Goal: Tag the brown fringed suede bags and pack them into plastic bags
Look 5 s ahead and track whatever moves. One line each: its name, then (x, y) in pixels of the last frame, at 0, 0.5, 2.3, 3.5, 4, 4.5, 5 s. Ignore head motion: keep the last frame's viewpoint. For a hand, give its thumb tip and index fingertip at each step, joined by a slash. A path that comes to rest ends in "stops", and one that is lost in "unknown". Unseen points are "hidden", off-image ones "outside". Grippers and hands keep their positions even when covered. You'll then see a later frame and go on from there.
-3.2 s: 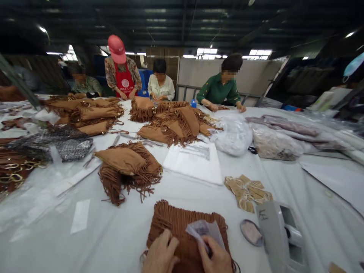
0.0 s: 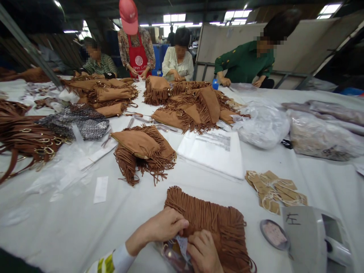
brown fringed suede bag: (205, 232) (204, 234) hidden hidden hidden (210, 242) (210, 242)
clear printed plastic bag: (212, 151) (212, 151) (217, 149) (217, 152) (221, 157) (204, 160) (210, 170)
left hand: (186, 222)/(183, 237) (175, 250)/(175, 225) (205, 161)/(204, 149) (189, 135)/(193, 137) unknown
right hand: (192, 247)/(186, 249) (191, 243)/(187, 243) (217, 160)/(218, 161) unknown

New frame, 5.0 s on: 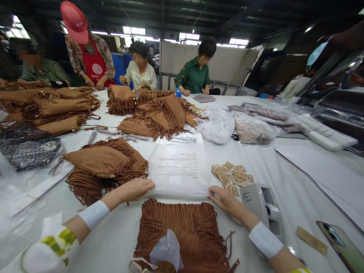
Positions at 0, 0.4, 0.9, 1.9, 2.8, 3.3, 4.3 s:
brown fringed suede bag: (181, 240) (181, 240) (181, 240) (181, 240) (181, 240) (186, 251) (182, 268)
clear printed plastic bag: (179, 171) (177, 181) (181, 193) (177, 238) (182, 227) (181, 228) (182, 233)
left hand: (149, 194)/(150, 194) (143, 206)/(143, 209) (145, 217)/(142, 216) outside (155, 267)/(152, 259) (152, 265)/(154, 259) (140, 258)/(145, 264)
right hand: (210, 196)/(210, 196) (217, 212)/(213, 211) (221, 230)/(221, 229) outside outside outside outside

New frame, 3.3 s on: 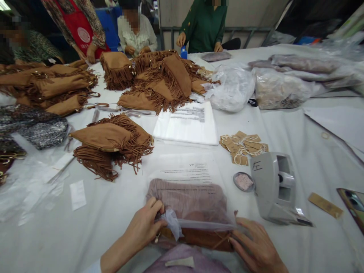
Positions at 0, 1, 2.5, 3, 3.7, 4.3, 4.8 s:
brown fringed suede bag: (188, 212) (184, 226) (185, 216) (185, 216) (185, 216) (185, 216) (183, 195)
left hand: (161, 219)/(161, 216) (148, 215)/(153, 219) (149, 233)/(157, 233) (143, 231)/(146, 227) (138, 238)/(143, 225) (140, 232)/(143, 223) (138, 215)/(140, 216)
right hand: (237, 238)/(234, 233) (174, 236)/(170, 234) (248, 222)/(244, 217) (239, 223)/(234, 221) (240, 241)/(239, 243) (236, 250)/(233, 239) (229, 230)/(220, 222)

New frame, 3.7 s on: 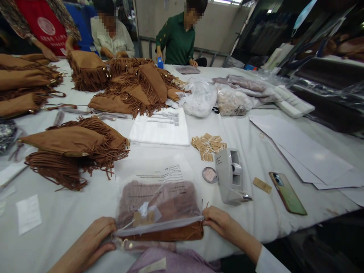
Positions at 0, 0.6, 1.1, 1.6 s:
brown fringed suede bag: (160, 211) (160, 211) (158, 190) (155, 184)
clear printed plastic bag: (159, 194) (157, 194) (159, 189) (156, 184)
left hand: (112, 244)/(117, 229) (113, 238)/(117, 228) (111, 220)/(113, 220) (122, 206)/(125, 204)
right hand: (205, 221)/(205, 223) (203, 229)/(200, 221) (197, 215)/(191, 209) (192, 197)/(187, 197)

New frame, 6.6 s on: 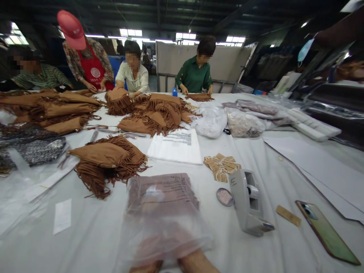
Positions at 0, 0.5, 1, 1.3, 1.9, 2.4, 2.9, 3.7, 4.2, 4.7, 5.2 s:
clear printed plastic bag: hidden (164, 212) (163, 212) (161, 211) (164, 214) (164, 215) (165, 217) (166, 217) (166, 221) (165, 225) (166, 232)

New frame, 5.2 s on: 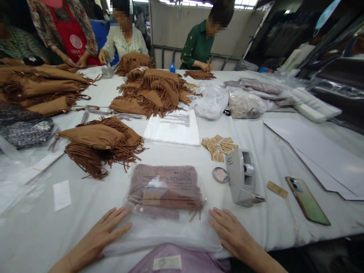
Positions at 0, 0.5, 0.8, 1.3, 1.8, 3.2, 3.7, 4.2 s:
brown fringed suede bag: (165, 190) (164, 191) (164, 195) (163, 196) (168, 200) (201, 207) (199, 204) (201, 201)
clear printed plastic bag: (165, 206) (163, 197) (162, 206) (162, 207) (162, 209) (169, 211) (169, 209) (168, 207)
left hand: (113, 231)/(130, 225) (124, 206)/(125, 210) (120, 206)/(122, 208) (117, 211)/(117, 215) (121, 210)/(119, 206) (207, 211)/(204, 214) (214, 223)/(212, 224) (216, 211)/(212, 205)
right hand: (218, 235)/(208, 223) (204, 204)/(200, 206) (205, 207)/(203, 209) (208, 217)/(205, 219) (205, 214)/(202, 216) (213, 224)/(214, 212) (212, 225)/(212, 213) (210, 222)/(213, 210)

